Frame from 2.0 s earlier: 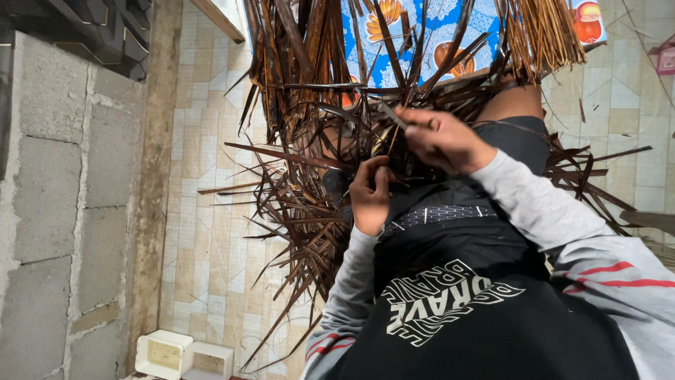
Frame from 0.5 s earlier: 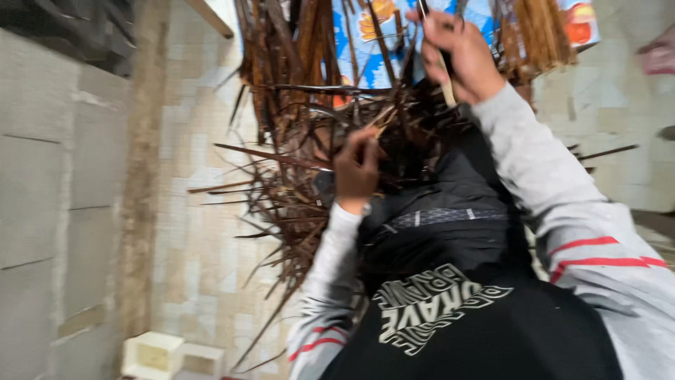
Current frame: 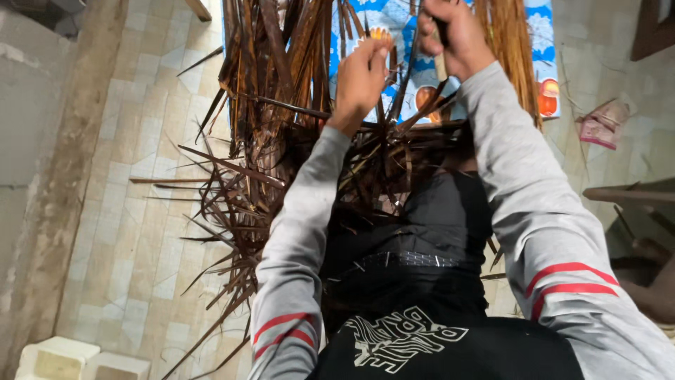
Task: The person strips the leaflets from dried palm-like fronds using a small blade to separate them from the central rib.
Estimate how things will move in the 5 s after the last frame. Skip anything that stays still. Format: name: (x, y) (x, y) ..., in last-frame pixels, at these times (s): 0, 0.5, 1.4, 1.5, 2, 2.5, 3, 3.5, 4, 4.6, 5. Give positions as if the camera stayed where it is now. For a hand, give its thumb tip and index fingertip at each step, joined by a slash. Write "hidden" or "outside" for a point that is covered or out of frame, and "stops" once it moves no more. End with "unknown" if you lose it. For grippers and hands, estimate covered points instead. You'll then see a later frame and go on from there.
small knife with pale handle: (439, 44) (427, 37) (406, 26) (402, 37) (405, 58) (401, 72) (395, 93) (403, 85) (466, 44) (406, 101) (405, 120)
thin palm rib with leaf remnants: (403, 26) (400, 27) (394, 28) (396, 24) (398, 41) (391, 57) (391, 67) (394, 61) (411, 74) (429, 49) (439, 65)
left hand: (382, 49)/(392, 44) (327, 21)/(337, 17) (386, 36)/(392, 38) (389, 33)/(395, 40) (387, 54)/(395, 55) (379, 78)/(386, 78) (376, 88)/(385, 87) (381, 98)/(391, 97) (378, 126)/(381, 114) (386, 107)/(385, 99) (388, 105)/(389, 106)

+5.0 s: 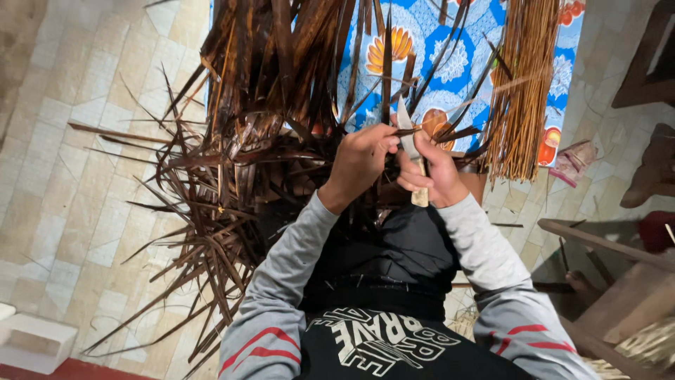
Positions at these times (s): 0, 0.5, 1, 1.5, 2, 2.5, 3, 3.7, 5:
small knife with pale handle: (412, 153) (405, 132) (401, 140) (403, 142) (413, 134) (420, 132) (426, 137) (413, 141) (419, 199)
thin palm rib with leaf remnants: (464, 106) (438, 110) (427, 111) (422, 121) (422, 114) (417, 117) (423, 112) (429, 110) (432, 103)
left hand: (399, 134)/(399, 134) (390, 118)/(402, 147) (415, 125)/(418, 128) (418, 128)/(418, 131) (419, 126)/(418, 128) (415, 127)/(417, 126) (414, 120)/(415, 125) (418, 115)/(416, 129) (420, 114)/(425, 127)
right hand: (419, 131)/(404, 149) (411, 135)/(405, 147) (409, 144)/(409, 161) (408, 154)/(413, 164) (421, 141)/(427, 155) (426, 137)/(429, 153) (430, 144)/(431, 161) (411, 148)/(420, 161) (403, 197)/(406, 197)

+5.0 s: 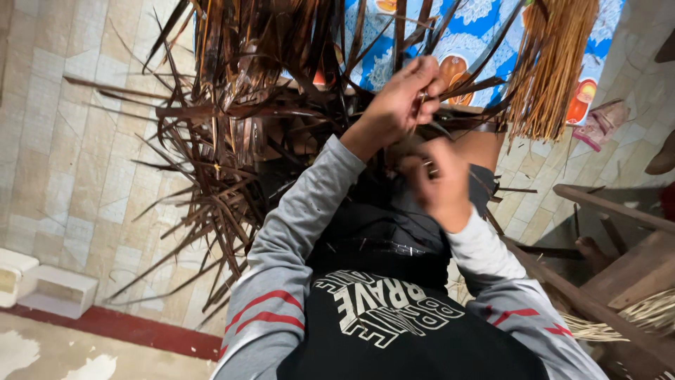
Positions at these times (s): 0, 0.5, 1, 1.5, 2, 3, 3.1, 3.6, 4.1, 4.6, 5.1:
small knife with pale handle: (427, 160) (487, 142) (461, 169) (449, 178) (432, 187) (404, 201) (400, 197) (429, 186) (402, 148) (392, 173) (393, 195)
thin palm rib with leaf remnants: (448, 47) (530, 32) hidden hidden hidden hidden hidden hidden hidden hidden hidden
bunch of stripped leaf scraps: (382, 156) (382, 156) (382, 156) (382, 156) (382, 156) (382, 156) (382, 156) (364, 155) (357, 156) (329, 130) (323, 183)
left hand: (433, 61)/(438, 77) (516, 44)/(519, 14) (489, 72)/(509, 51) (460, 97)/(472, 75) (557, 110)/(570, 81) (356, 94)/(370, 72) (330, 107)/(335, 89) (380, 135)/(362, 87) (370, 181)/(369, 150) (356, 158)/(355, 132) (329, 180)/(339, 158)
right hand: (410, 158)/(413, 158) (465, 158)/(500, 133) (451, 184)/(493, 154) (448, 188)/(475, 159) (371, 214)/(376, 189) (408, 182)/(400, 158) (414, 181)/(402, 159) (431, 196)/(468, 149) (402, 155)/(413, 119) (408, 194)/(405, 158) (407, 200)/(418, 170)

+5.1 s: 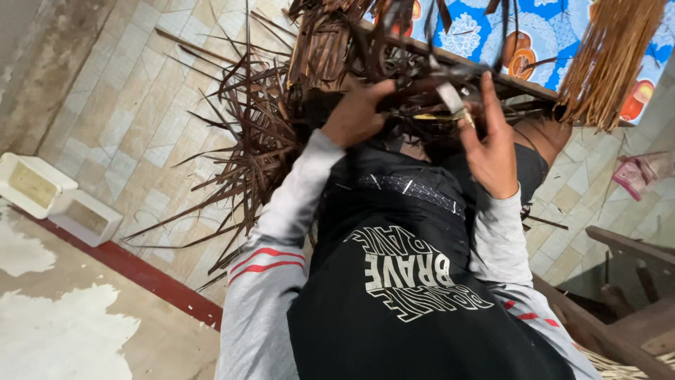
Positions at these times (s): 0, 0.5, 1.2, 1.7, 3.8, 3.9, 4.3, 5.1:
small knife with pale handle: (456, 106) (425, 114) (385, 121) (305, 120) (258, 35) (282, 21) outside (381, 27)
bunch of stripped leaf scraps: (390, 90) (222, 106) (273, 136) (253, 142) (251, 125) stops
left hand: (385, 113)/(401, 89) (200, 150)/(217, 135) (350, 132)/(310, 93) (279, 112)/(276, 112) unknown
right hand: (465, 119)/(489, 72) (440, 129)/(451, 87) (402, 137)/(392, 100) (332, 139)/(302, 118) (255, 53)/(253, 17) (277, 39)/(277, 2) (363, 20)/(367, 5) (378, 45)/(383, 35)

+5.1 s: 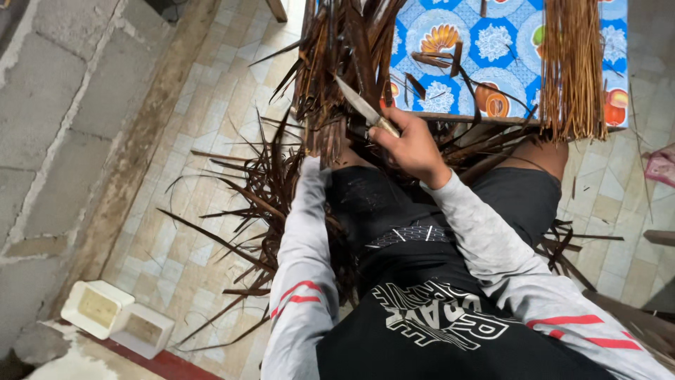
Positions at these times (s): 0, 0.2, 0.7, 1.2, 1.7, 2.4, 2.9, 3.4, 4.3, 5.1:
small knife with pale handle: (369, 111) (392, 98) (426, 84) (358, 122) (382, 121) (396, 140) (397, 143) (396, 152) (395, 135) (413, 119)
long brown dried palm leaflet: hidden hidden hidden (338, 120) (333, 59) (427, 66) (435, 82) (431, 78) (437, 86) (437, 97)
left hand: (342, 131)/(330, 112) (318, 124)/(309, 119) (233, 149)/(220, 149) (329, 128)/(337, 126) (351, 134)/(357, 133) (382, 146)/(388, 153) (387, 148)/(390, 156) (385, 156)/(391, 162) (397, 152)/(402, 148) (398, 164)/(407, 170)
right hand: (370, 124)/(372, 116) (391, 117)/(394, 106) (421, 100)/(428, 99) (363, 141)/(366, 133) (384, 136)/(393, 130) (399, 148)/(391, 144) (404, 154)/(395, 154) (403, 163)/(390, 155) (406, 149)/(400, 141) (420, 134)/(419, 138)

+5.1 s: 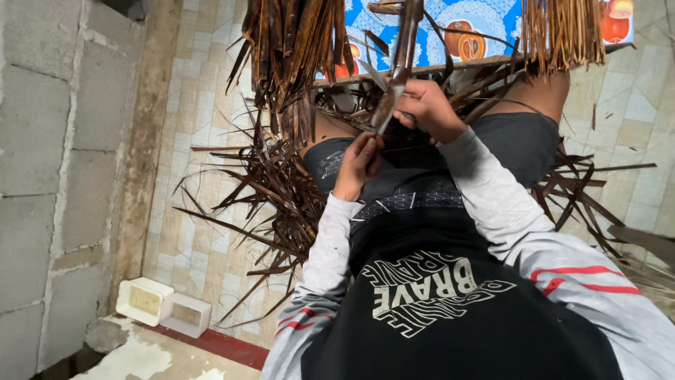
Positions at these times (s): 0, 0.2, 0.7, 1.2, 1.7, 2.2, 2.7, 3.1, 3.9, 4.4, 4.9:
small knife with pale handle: (382, 84) (388, 74) (392, 60) (388, 54) (373, 71) (375, 73) (380, 59) (379, 56) (374, 59) (386, 73) (419, 95)
long brown dried palm leaflet: (403, 55) (406, 53) (410, 57) (398, 67) (395, 75) (385, 89) (379, 97) (378, 97) (379, 97) (378, 101) (380, 106)
left hand: (373, 138)/(383, 142) (373, 129)/(382, 134) (375, 126)/(375, 119) (359, 120)/(358, 112) (365, 118)/(373, 106) (376, 118)/(380, 109) (366, 126)/(371, 108) (364, 136)/(368, 121) (365, 132)/(369, 115) (363, 133)/(368, 116) (352, 133)/(358, 119)
right hand: (392, 100)/(392, 104) (389, 87)/(393, 97) (399, 84)/(396, 82) (391, 78)/(391, 83) (385, 95)/(382, 92) (385, 96)/(382, 98) (390, 87)/(387, 83) (387, 75)/(388, 76) (382, 79)/(380, 80) (381, 80)/(382, 82) (405, 72)/(405, 82)

